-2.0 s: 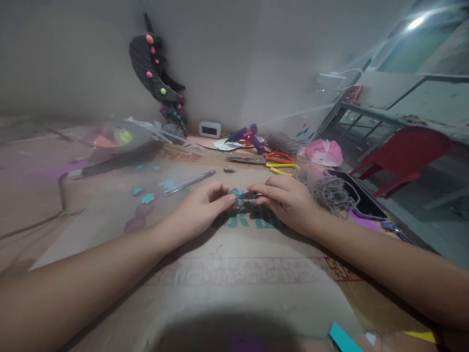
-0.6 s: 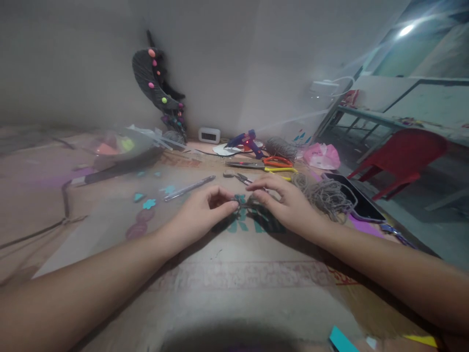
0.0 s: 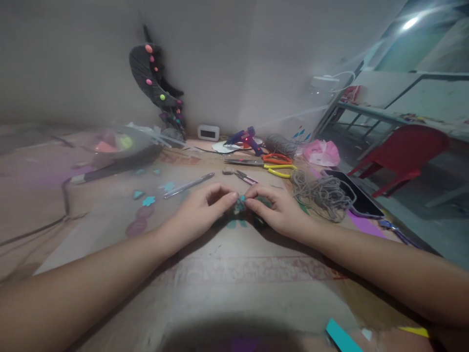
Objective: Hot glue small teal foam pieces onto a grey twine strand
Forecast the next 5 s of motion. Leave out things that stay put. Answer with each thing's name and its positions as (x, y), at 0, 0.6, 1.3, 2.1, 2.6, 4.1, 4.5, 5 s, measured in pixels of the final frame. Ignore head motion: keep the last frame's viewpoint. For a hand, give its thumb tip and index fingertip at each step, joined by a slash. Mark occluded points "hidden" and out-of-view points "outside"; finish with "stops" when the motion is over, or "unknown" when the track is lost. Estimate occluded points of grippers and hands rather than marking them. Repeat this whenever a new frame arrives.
pink-handled thread snips: (246, 177) (246, 177) (257, 180) (269, 158) (253, 191) (252, 193) stops
right hand: (246, 200)/(247, 208) (254, 189)/(252, 187) (272, 179)/(257, 165) (276, 164)/(262, 165) (256, 191)/(249, 184) (256, 194)/(248, 191) stops

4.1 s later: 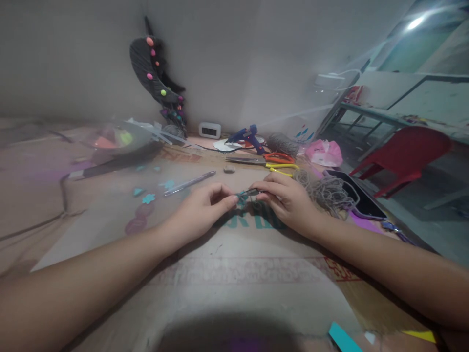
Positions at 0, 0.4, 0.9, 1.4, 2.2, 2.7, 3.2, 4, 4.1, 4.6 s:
pink-handled thread snips: (254, 193) (254, 192) (255, 194) (261, 182) (261, 175) stops
right hand: (258, 193)/(250, 191) (258, 196)/(249, 187) (258, 195)/(249, 190) (263, 185)/(253, 179) unknown

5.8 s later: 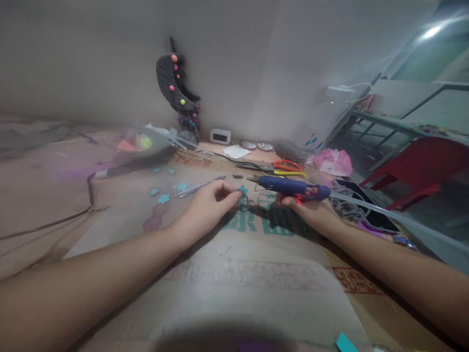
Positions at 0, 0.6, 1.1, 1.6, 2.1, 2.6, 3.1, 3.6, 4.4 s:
blue hot glue gun: (292, 188) (288, 198) (288, 198) (289, 197) (289, 196) (288, 197) (293, 185) (271, 131) hidden
right hand: (277, 196)/(282, 200) (273, 205)/(280, 203) (271, 206)/(282, 207) (273, 204)/(280, 203) (274, 203)/(280, 202) (273, 205)/(283, 205) (281, 191)/(284, 198) (265, 142)/(268, 145) unknown

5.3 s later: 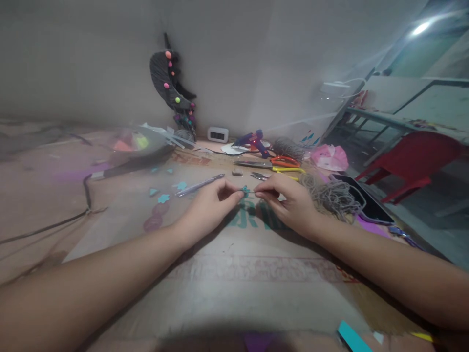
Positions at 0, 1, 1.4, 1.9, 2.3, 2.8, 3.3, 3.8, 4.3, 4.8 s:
left hand: (244, 193)/(240, 197) (250, 199)/(246, 194) (248, 196)/(246, 198) (246, 194)/(246, 201) (247, 192)/(249, 201) (247, 193)/(248, 200) (252, 197)/(248, 197) (247, 195)/(245, 201) (249, 196)/(248, 202) (241, 186)/(238, 192)
right hand: (257, 193)/(256, 195) (251, 189)/(254, 196) (250, 192)/(253, 199) (253, 191)/(253, 197) (251, 192)/(247, 190) (248, 195)/(247, 191) (247, 194)/(253, 197) (248, 194)/(252, 198) (254, 188)/(251, 192) (267, 176)/(260, 180)

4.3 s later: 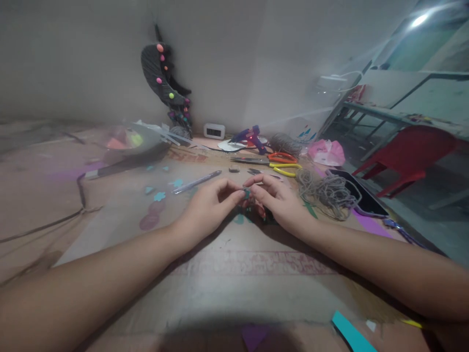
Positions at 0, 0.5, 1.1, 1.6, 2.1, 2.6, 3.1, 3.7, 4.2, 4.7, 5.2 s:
grey twine strand with teal foam pieces: (246, 193) (239, 184) (242, 185) (244, 189) (244, 188) (245, 188) stops
left hand: (245, 193)/(245, 199) (237, 183)/(234, 188) (240, 185)/(237, 189) (242, 189)/(239, 193) (242, 188)/(238, 193) (243, 189)/(240, 193) (243, 191)/(240, 195) (243, 192)/(241, 196) (243, 191)/(242, 196) (242, 189)/(241, 195) (244, 191)/(244, 197)
right hand: (250, 184)/(247, 188) (263, 171)/(256, 176) (245, 191)/(251, 177) (247, 189)/(254, 192) (248, 188)/(252, 187) (245, 191)/(252, 200) (246, 189)/(252, 199) (245, 197)/(249, 204) (247, 189)/(251, 183) (249, 187)/(253, 200) (245, 191)/(256, 207)

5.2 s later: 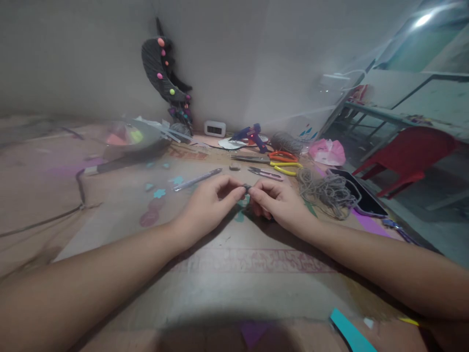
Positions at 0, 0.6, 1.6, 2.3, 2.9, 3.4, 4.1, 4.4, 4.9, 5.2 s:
right hand: (246, 189)/(257, 205) (250, 190)/(251, 171) (247, 191)/(253, 184) (247, 191)/(253, 197) (251, 186)/(247, 184) (249, 186)/(253, 191) (250, 185)/(248, 187) (247, 187)/(250, 189) (246, 188)/(251, 191) (244, 191)/(250, 193)

